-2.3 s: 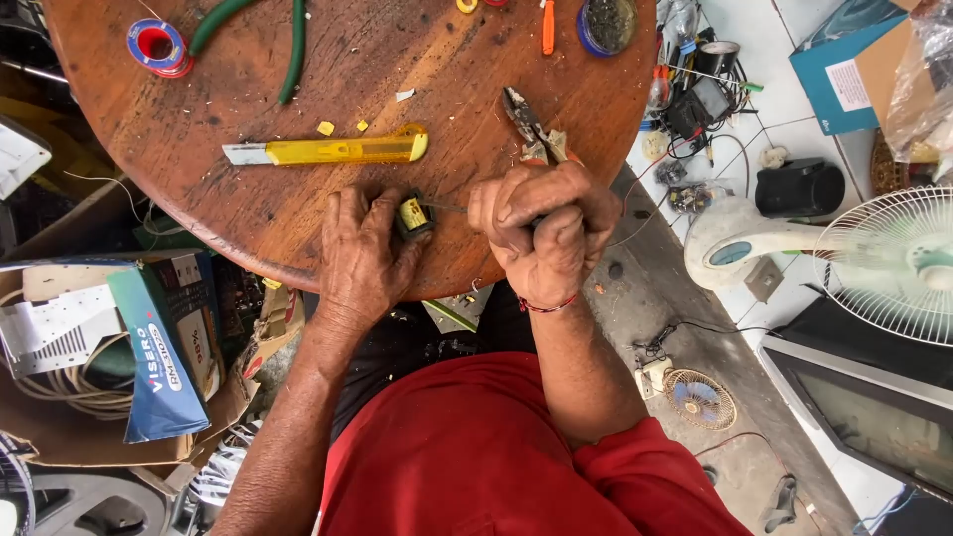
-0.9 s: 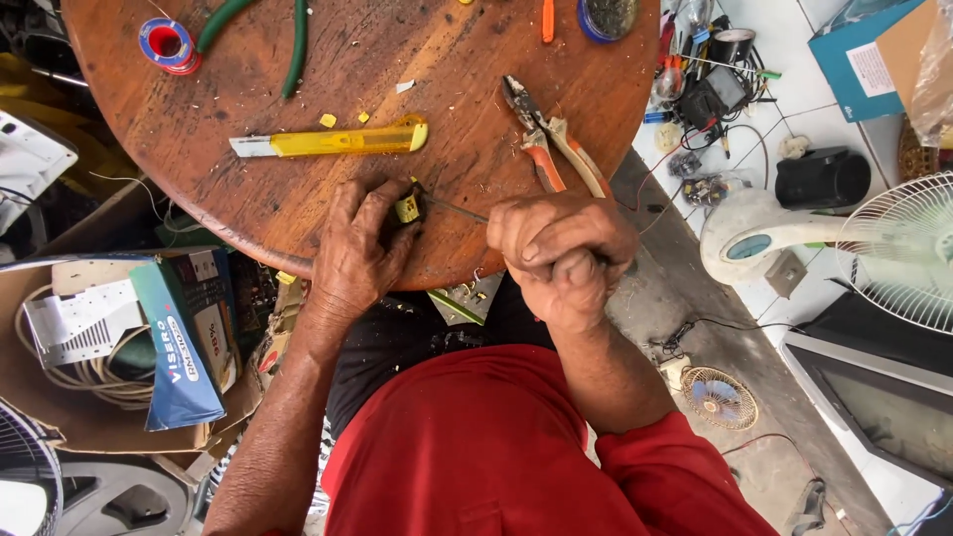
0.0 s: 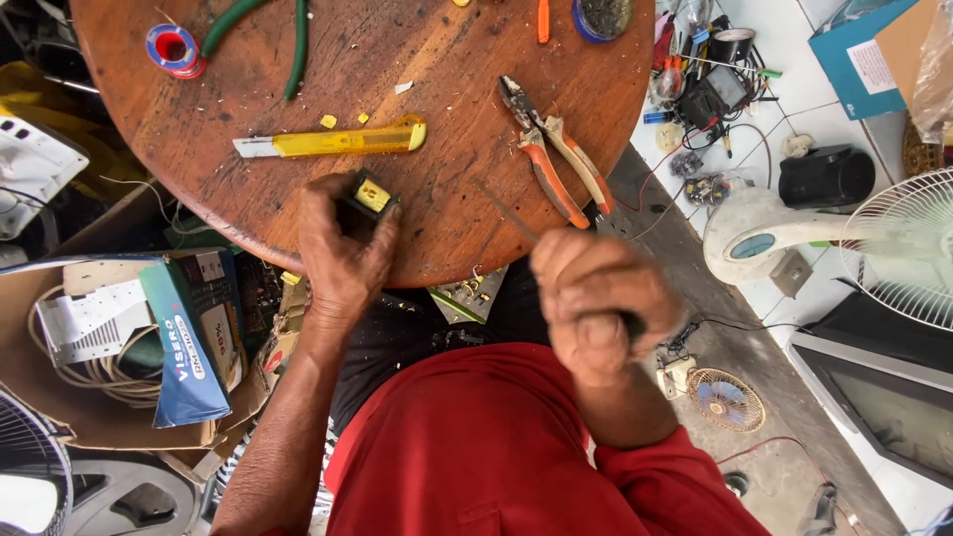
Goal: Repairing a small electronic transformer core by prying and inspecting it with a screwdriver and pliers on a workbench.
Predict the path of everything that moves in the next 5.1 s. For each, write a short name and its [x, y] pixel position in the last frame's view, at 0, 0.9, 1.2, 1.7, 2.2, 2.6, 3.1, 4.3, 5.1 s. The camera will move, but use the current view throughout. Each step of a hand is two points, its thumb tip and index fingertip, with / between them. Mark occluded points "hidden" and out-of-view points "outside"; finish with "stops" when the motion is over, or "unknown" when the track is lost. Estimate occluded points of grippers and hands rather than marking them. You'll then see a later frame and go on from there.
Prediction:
small yellow-wrapped transformer: [369, 198] [403, 228] [378, 210] [373, 203] [368, 195] [388, 218] [396, 219] [426, 245] [410, 193]
black-handled screwdriver: [566, 268] [467, 265] [474, 293] [493, 321] [553, 257] [462, 264] [455, 285] [656, 259] [598, 250]
strip of yellow tape: hidden hidden [417, 245] [419, 263] [459, 224] [432, 230] [437, 270] [662, 255] hidden
left hand: [393, 207]/[354, 183] [418, 239]/[394, 208] [378, 206]/[358, 195] [352, 186]/[355, 173] [370, 178]/[350, 164] [413, 202]/[373, 193] [409, 218]/[389, 212] [446, 263]/[427, 233] [418, 221]/[400, 178]
right hand: [585, 328]/[561, 304] [449, 243]/[443, 240] [447, 274]/[445, 270] [467, 301]/[460, 303] [519, 240]/[517, 230] [416, 246]/[434, 219] [422, 261]/[421, 245] [648, 262]/[648, 253] [679, 256]/[583, 256]

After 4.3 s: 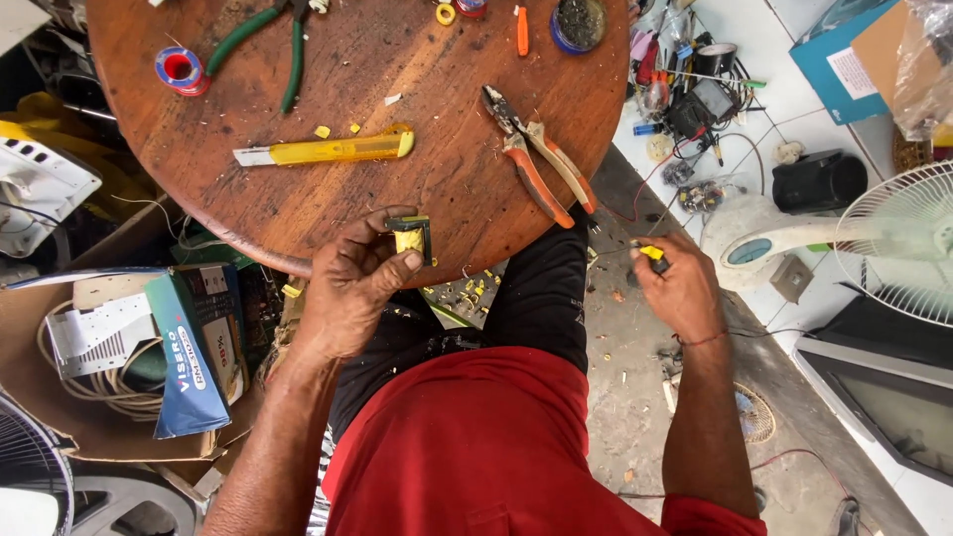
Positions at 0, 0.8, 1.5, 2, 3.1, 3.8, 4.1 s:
small yellow-wrapped transformer: [411, 240] [400, 196] [405, 196] [405, 195] [407, 204] [385, 197] [406, 207]
black-handled screwdriver: [643, 256] [558, 223] [462, 189] [436, 161] [484, 161] [502, 183] [469, 197]
left hand: [430, 257]/[412, 229] [408, 223]/[390, 182] [393, 220]/[405, 188] [403, 215]/[400, 189] [412, 224]/[397, 203] [391, 215]/[377, 188] [416, 226]/[396, 201]
right hand: [635, 259]/[635, 251] [631, 224]/[545, 230] [442, 212]/[409, 229] [441, 125]/[411, 159] [510, 119]/[465, 147] [453, 167]/[451, 146] [418, 192]/[415, 177]

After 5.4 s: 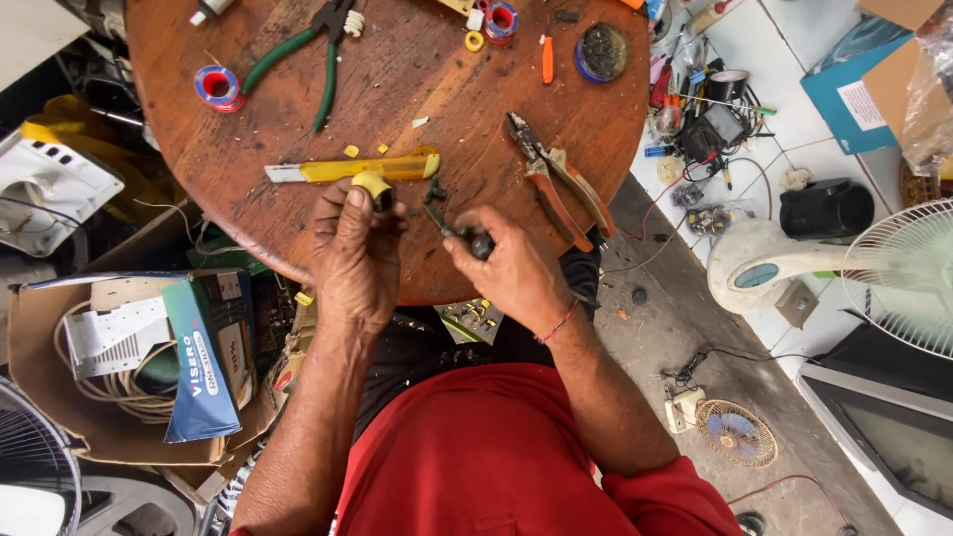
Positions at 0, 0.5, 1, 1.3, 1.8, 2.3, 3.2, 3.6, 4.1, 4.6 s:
small yellow-wrapped transformer: [372, 189] [404, 216] [424, 246] [432, 253] [425, 238] [426, 241] hidden hidden hidden hidden
black-handled screwdriver: [479, 244] [498, 273] [478, 297] [496, 293] [590, 280] [506, 250] [498, 246] [475, 228] [472, 245] [462, 233]
orange-handled pliers: [545, 162] [545, 162] [545, 162] [545, 162] [545, 162] [545, 162] [545, 162] [545, 162] [548, 162] [558, 274]
left hand: [358, 190]/[362, 182] [378, 211]/[404, 214] [393, 241]/[420, 238] [426, 266]/[416, 221] [429, 249]/[420, 226] [433, 250]/[421, 233] [444, 238]/[439, 223] stops
right hand: [450, 245]/[458, 226] [458, 252]/[449, 228] [423, 276]/[432, 238] [439, 273]/[438, 229] [581, 275]/[581, 236] [527, 266]/[489, 246] [483, 244]/[461, 236] [489, 258]/[475, 202] [538, 209]/[566, 157] [586, 361]/[604, 257]

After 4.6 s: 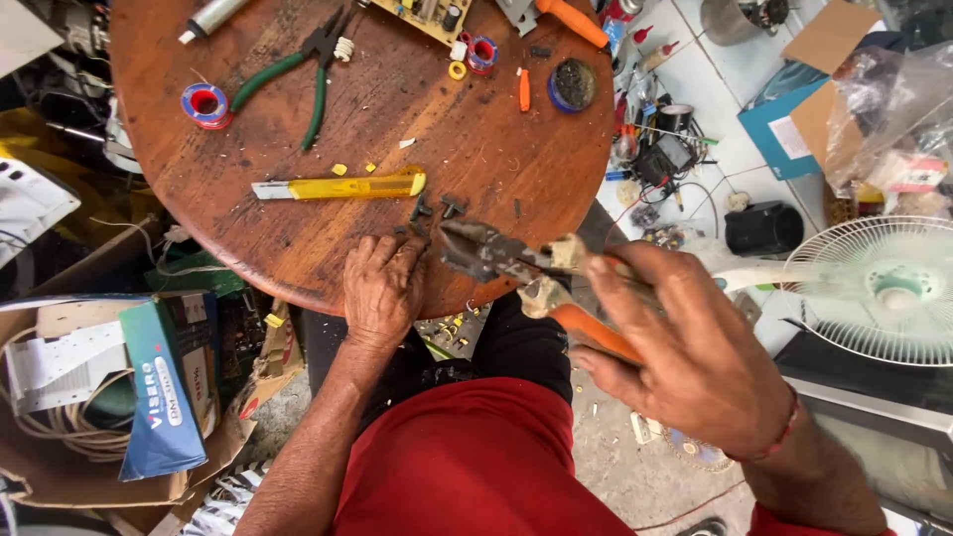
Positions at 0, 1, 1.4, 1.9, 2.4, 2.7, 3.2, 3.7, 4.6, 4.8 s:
black-handled screwdriver: [447, 247] [367, 299] [385, 291] [540, 246] [544, 278] [530, 271] [536, 264] [497, 272] [522, 316] [501, 302]
orange-handled pliers: [554, 278] [517, 153] stops
left hand: [422, 252]/[422, 239] [420, 243]/[415, 237] [410, 270]/[397, 255] [424, 270]/[415, 248] [418, 268]/[411, 241] [423, 264]/[419, 247] [431, 281]/[421, 261] [427, 275]/[425, 251] [419, 280]/[419, 262] [430, 278]/[429, 257]
right hand: [581, 359]/[596, 261] [516, 197]/[538, 152] [379, 297]/[358, 269] [490, 252]/[499, 216] [507, 274]/[506, 247] [487, 274]/[487, 242] [504, 266]/[506, 235] [485, 286]/[486, 264] [505, 316]/[488, 301] [467, 300]/[473, 278]

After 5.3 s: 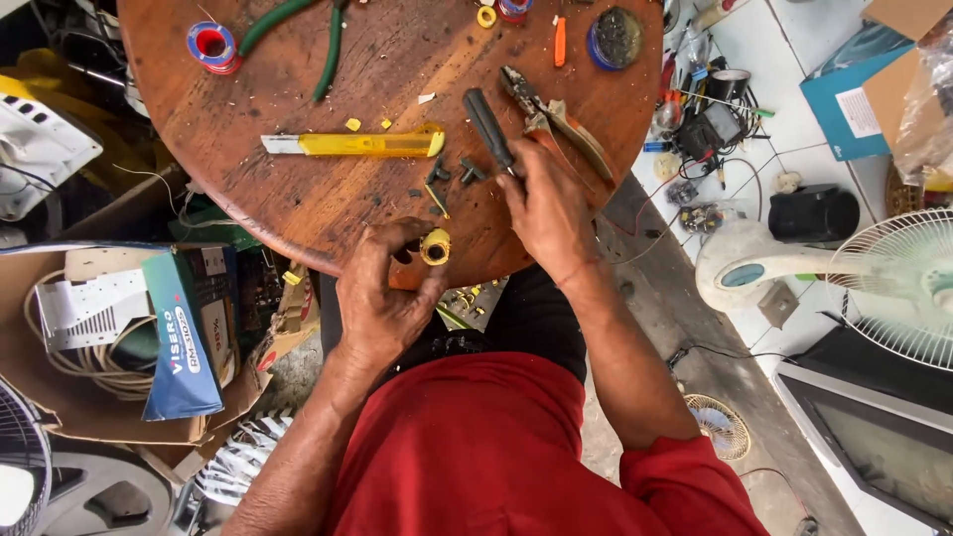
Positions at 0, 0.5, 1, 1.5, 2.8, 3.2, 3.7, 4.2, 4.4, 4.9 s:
small yellow-wrapped transformer: [435, 247] [435, 255] [452, 273] [458, 275] [469, 276] [468, 277] [472, 282] [469, 279] [465, 277] [458, 277]
left hand: [441, 259]/[420, 232] [446, 271]/[414, 247] [463, 287]/[434, 258] [462, 286]/[439, 252] [469, 294]/[459, 256] [474, 295]/[453, 266] [471, 301]/[458, 272] [463, 298]/[453, 271] [457, 301]/[442, 266] [444, 296]/[428, 262]
right hand: [499, 179]/[507, 146] [485, 222]/[478, 213] [478, 271]/[469, 269] [485, 280]/[485, 271] [493, 285]/[483, 267] [493, 288]/[482, 284] [486, 295]/[487, 302] [486, 307]/[490, 312] [515, 301]/[497, 280] [483, 298]/[472, 289]

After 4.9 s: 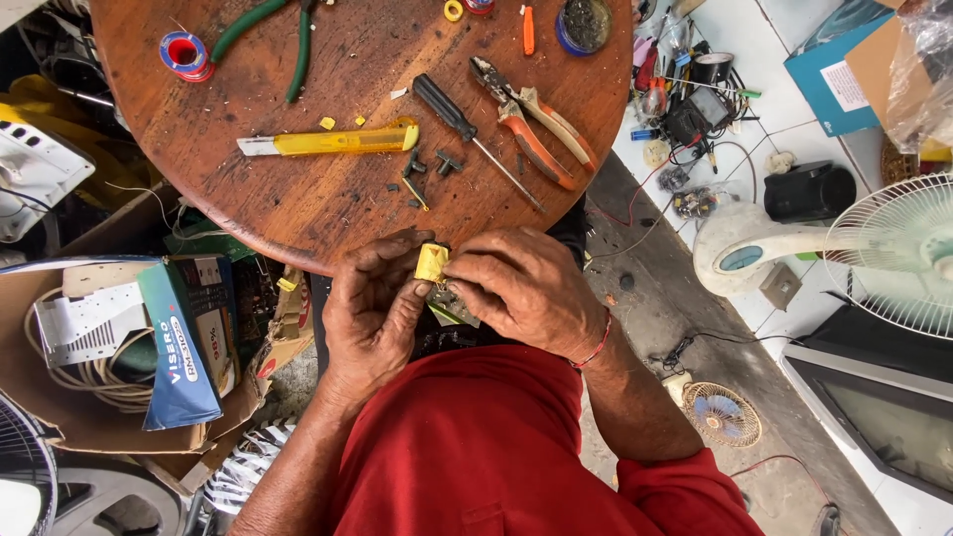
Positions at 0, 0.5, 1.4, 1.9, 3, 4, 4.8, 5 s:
small yellow-wrapped transformer: [432, 262] [440, 270] [444, 268] [432, 259] [442, 284] [438, 282] [435, 278] [438, 269]
left hand: [421, 282]/[402, 249] [431, 282]/[424, 247] [445, 287]/[427, 254] [430, 281]/[404, 251] [441, 297]/[436, 266] [447, 293]/[447, 255] [443, 294]/[423, 259] [450, 287]/[430, 251]
right hand: [456, 280]/[444, 271] [469, 262]/[460, 265] [467, 276]/[468, 284] [475, 278]/[466, 269] [476, 264]/[492, 252] [508, 275]/[485, 238] [457, 303]/[455, 272] [451, 292]/[453, 266]

